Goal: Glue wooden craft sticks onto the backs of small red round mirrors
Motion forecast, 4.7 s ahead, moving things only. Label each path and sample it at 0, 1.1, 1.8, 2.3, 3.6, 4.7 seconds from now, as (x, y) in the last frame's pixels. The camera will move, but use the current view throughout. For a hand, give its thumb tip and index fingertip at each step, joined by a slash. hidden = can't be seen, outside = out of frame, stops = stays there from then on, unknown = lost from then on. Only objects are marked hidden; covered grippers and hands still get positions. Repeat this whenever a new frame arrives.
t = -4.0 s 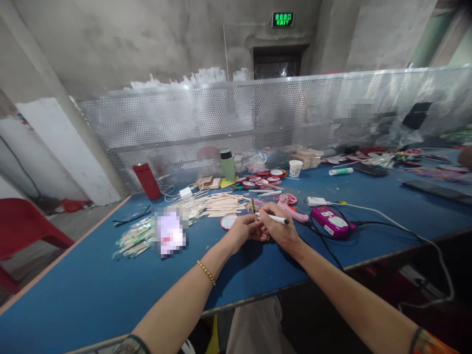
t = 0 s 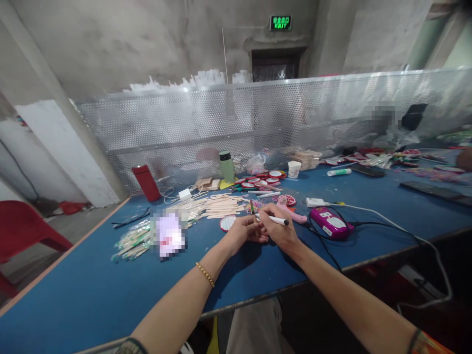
white marker pen: (275, 219) (274, 220) (273, 220) (273, 220) (273, 219) (277, 210)
right hand: (259, 211)/(261, 218) (258, 211)/(260, 219) (257, 212)/(259, 220) (256, 213)/(259, 220) (258, 212)/(259, 218) (259, 198)/(260, 206)

